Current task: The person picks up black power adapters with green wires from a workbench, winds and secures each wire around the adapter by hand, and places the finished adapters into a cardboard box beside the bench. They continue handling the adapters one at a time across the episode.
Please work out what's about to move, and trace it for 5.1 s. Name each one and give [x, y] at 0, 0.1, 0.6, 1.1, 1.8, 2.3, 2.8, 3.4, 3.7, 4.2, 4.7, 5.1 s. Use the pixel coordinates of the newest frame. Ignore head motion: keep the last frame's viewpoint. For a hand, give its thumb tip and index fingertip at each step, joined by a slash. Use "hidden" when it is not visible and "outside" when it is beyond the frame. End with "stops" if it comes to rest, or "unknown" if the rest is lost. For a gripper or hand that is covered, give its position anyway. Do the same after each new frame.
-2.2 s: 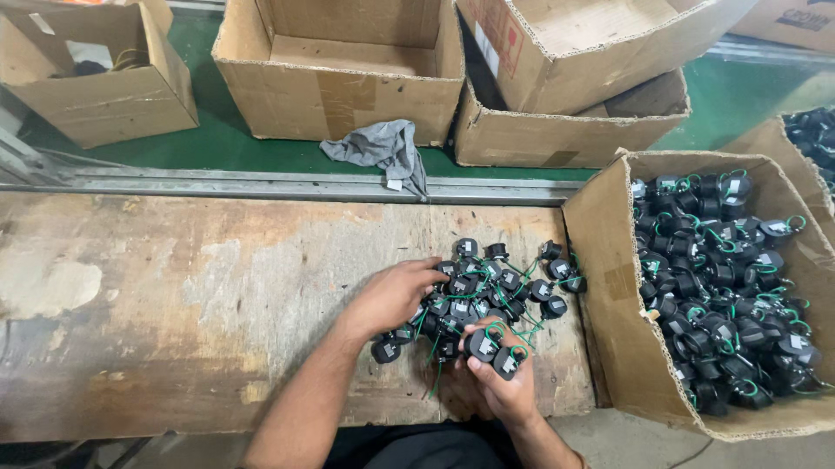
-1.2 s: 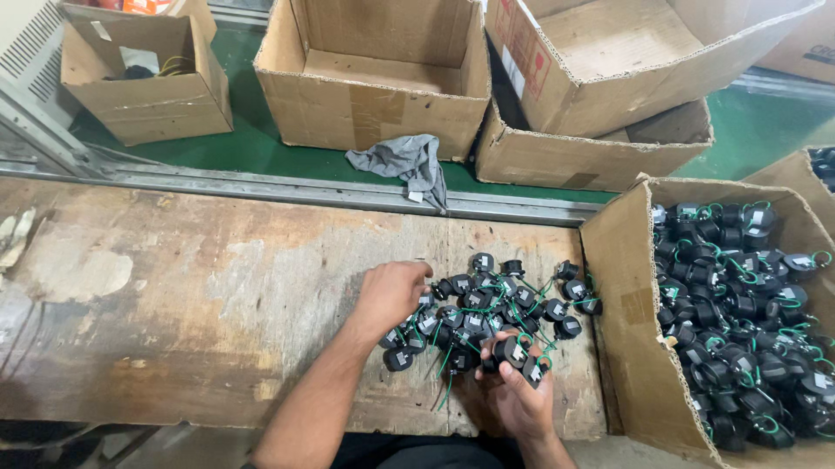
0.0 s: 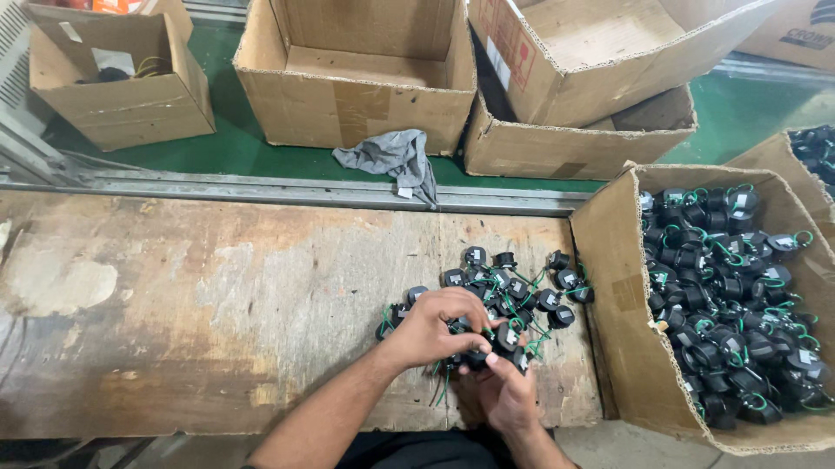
bunch of black adapters: [505, 347] [502, 349] [585, 400] [789, 263] hidden hidden hidden hidden hidden hidden hidden hidden
black adapter with green wire: [474, 356] [472, 354] [554, 389] hidden hidden hidden hidden hidden hidden hidden hidden hidden
bunch of black adapters: hidden hidden hidden hidden [462, 344] [477, 354] [597, 342] [526, 281] [548, 292] [472, 348] [475, 348] [547, 229]
left hand: [487, 348]/[476, 331] [485, 340]/[469, 325] [414, 300]/[447, 296] [423, 299]/[435, 291] [458, 327]/[461, 323] [482, 358]/[473, 341] [447, 285]/[446, 277] [452, 305]/[453, 275] [432, 278]/[427, 272] [476, 328]/[474, 316] [481, 335]/[469, 322] [452, 276]/[446, 270]
right hand: [492, 358]/[496, 325] [487, 360]/[489, 327] [548, 412]/[568, 373] [728, 286]/[765, 241] [501, 382]/[529, 304] [469, 367]/[499, 303] [574, 327]/[608, 302] [509, 280]/[519, 247] [527, 285]/[543, 255] [449, 357]/[458, 329] [456, 354]/[470, 329] [525, 223]/[526, 207]

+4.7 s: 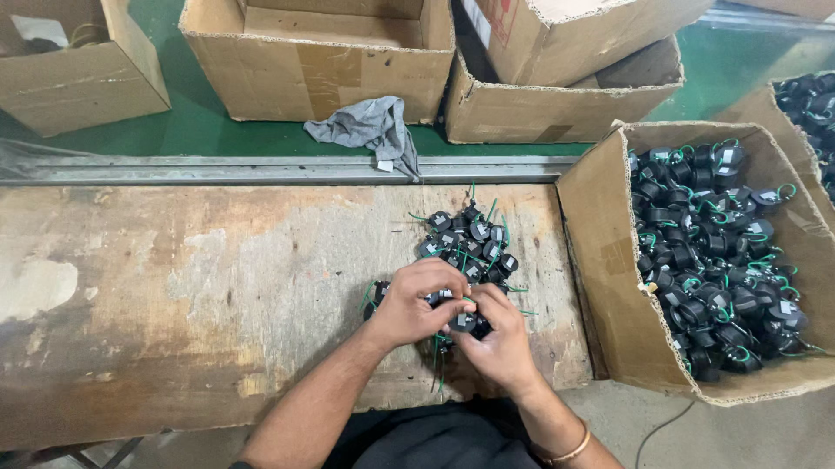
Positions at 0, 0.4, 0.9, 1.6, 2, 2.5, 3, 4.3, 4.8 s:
bunch of black adapters: [467, 322] [533, 196] [506, 198] [485, 291] [468, 313] [478, 307] [470, 314] [474, 325] [478, 325]
left hand: [472, 309]/[459, 296] [439, 251]/[433, 245] [437, 252]/[433, 237] [459, 305]/[462, 288] [455, 307]/[460, 298] [457, 294]/[466, 280] [463, 298]/[446, 286] [446, 278]/[453, 274] [464, 304]/[451, 291]
right hand: [448, 329]/[460, 303] [511, 192]/[511, 175] [488, 200]/[490, 191] [456, 301]/[458, 283] [451, 330]/[453, 273] [454, 324]/[470, 290] [459, 317]/[472, 292] [437, 332]/[447, 295] [447, 325]/[463, 294]

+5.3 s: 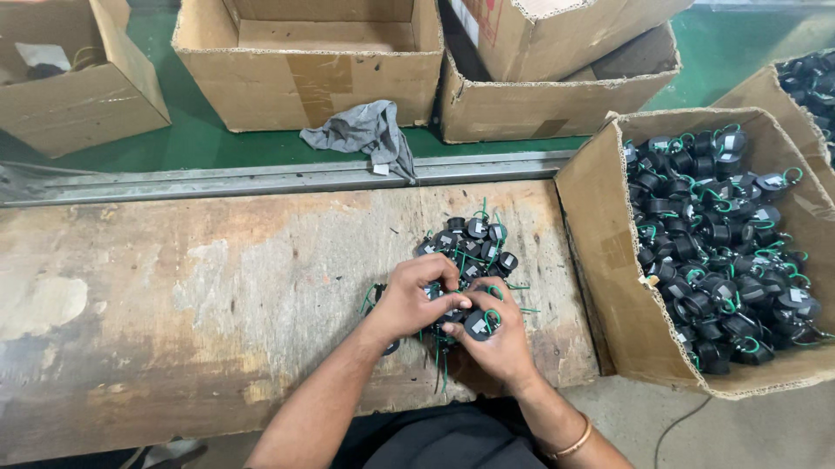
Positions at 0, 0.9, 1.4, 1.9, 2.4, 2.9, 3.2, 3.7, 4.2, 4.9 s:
bunch of black adapters: [478, 324] [560, 284] [565, 288] [534, 279] [547, 282] [543, 289] [550, 294] [545, 296] [555, 302] [696, 275]
black adapter with green wire: hidden [473, 229] [485, 248] [503, 278] [517, 280] [508, 293] [513, 294] [509, 298] [519, 306] hidden
left hand: [467, 304]/[450, 287] [467, 225]/[472, 220] [475, 233]/[482, 222] [493, 265]/[512, 247] [499, 277]/[500, 260] [511, 281]/[509, 258] [509, 279]/[511, 260] [507, 274]/[511, 267] [499, 285]/[528, 274] [457, 229]/[465, 199]
right hand: [447, 331]/[461, 303] [541, 282]/[553, 269] [552, 292]/[570, 268] [520, 289]/[522, 252] [538, 292]/[539, 258] [528, 299]/[533, 264] [530, 308]/[541, 272] [530, 307]/[537, 273] [540, 315]/[541, 283] [728, 300]/[717, 270]

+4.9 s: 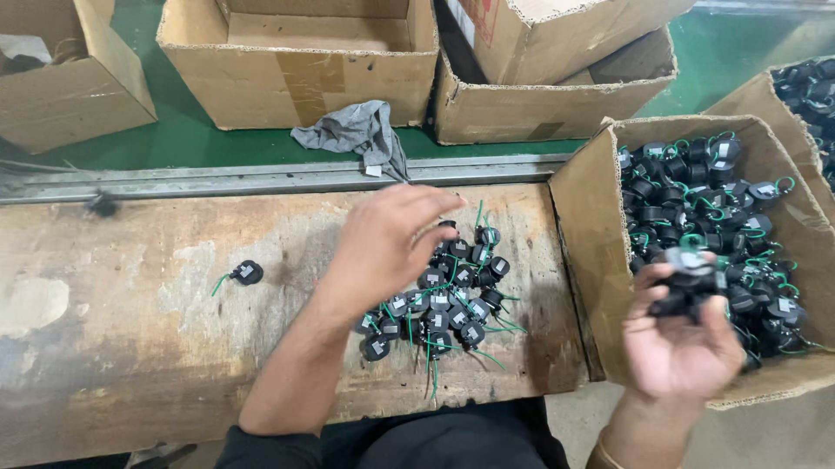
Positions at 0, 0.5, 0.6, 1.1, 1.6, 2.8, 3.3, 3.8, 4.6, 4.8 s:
bunch of black adapters: [688, 283] [764, 295] [760, 279] hidden hidden hidden hidden hidden hidden hidden
black adapter with green wire: hidden [449, 243] [445, 238] [484, 292] [519, 320] [523, 321] [498, 316] [478, 313] hidden hidden
black adapter with green wire: hidden [354, 227] [354, 227] [354, 227] [354, 227] hidden [367, 232] [370, 215] [449, 303] [466, 293]
left hand: [448, 235]/[457, 205] [446, 246]/[445, 241] [443, 238]/[444, 236] [485, 267]/[500, 254] [509, 319]/[546, 297] [421, 209]/[415, 182] [367, 238]/[370, 215] [378, 220]/[370, 194] [447, 263]/[450, 236] [446, 274]/[458, 265]
right hand: [718, 308]/[708, 278] [799, 320]/[829, 284] [787, 318]/[830, 292] [502, 321]/[544, 253] [493, 327]/[494, 312] [492, 315]/[513, 302] [474, 317]/[482, 284] [459, 325]/[469, 270] [438, 316]/[435, 293] [451, 305]/[455, 284]

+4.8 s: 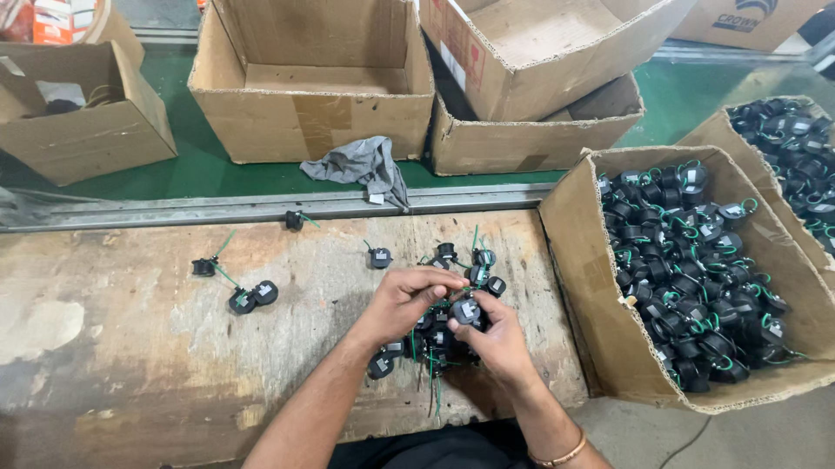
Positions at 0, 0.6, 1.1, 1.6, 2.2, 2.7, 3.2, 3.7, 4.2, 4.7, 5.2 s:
black adapter with green wire: [466, 310] [473, 317] [482, 311] hidden hidden hidden hidden hidden hidden hidden hidden
black adapter with green wire: [380, 258] [380, 258] [407, 258] [467, 321] [471, 327] [496, 333] [480, 338] [487, 345] [740, 337] hidden hidden
black adapter with green wire: hidden hidden hidden hidden hidden [410, 268] [453, 323] [458, 333] [751, 318] hidden hidden
black adapter with green wire: hidden hidden hidden hidden hidden hidden hidden hidden hidden [398, 259] [461, 340]
left hand: [446, 294]/[457, 286] [380, 233]/[367, 242] [397, 255]/[399, 248] [454, 328]/[466, 313] [433, 287]/[425, 276] [403, 263]/[417, 257] [450, 309]/[460, 300] [457, 321]/[446, 305] [447, 314]/[456, 298] [396, 247]/[402, 235] [457, 313]/[464, 309]
right hand: [451, 326]/[454, 306] [454, 325]/[463, 300] [458, 324]/[468, 288] [448, 334]/[454, 303] [447, 337]/[460, 318] [458, 333]/[475, 322] [446, 341]/[450, 312] [453, 347]/[459, 317] [686, 316]/[753, 308] [698, 336]/[713, 331] [435, 365]/[439, 326]

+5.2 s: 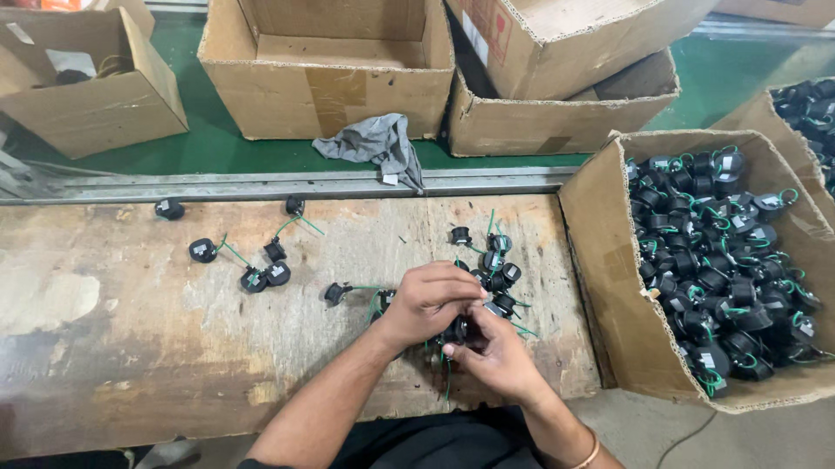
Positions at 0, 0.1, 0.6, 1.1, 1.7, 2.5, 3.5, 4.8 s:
black adapter with green wire: [472, 326] [467, 326] [482, 323] [484, 325] [502, 311] [539, 253] hidden hidden
black adapter with green wire: [500, 242] [500, 242] [500, 242] [500, 242] [500, 242] [522, 237] [485, 288] [528, 303]
black adapter with green wire: [459, 236] [459, 236] [459, 236] [459, 236] [459, 236] [459, 236] [459, 236] [404, 227]
left hand: [469, 299]/[477, 295] [469, 296]/[477, 292] [485, 314]/[468, 296] [488, 322]/[465, 302] [488, 312]/[460, 299] [447, 254]/[445, 231] [458, 283]/[463, 273] [417, 229]/[403, 213]
right hand: [445, 349]/[450, 311] [456, 344]/[461, 309] [471, 324]/[487, 304] [473, 327]/[488, 310] [488, 309]/[506, 291] [517, 249]/[524, 231] [496, 300]/[498, 279] [516, 301]/[522, 280]

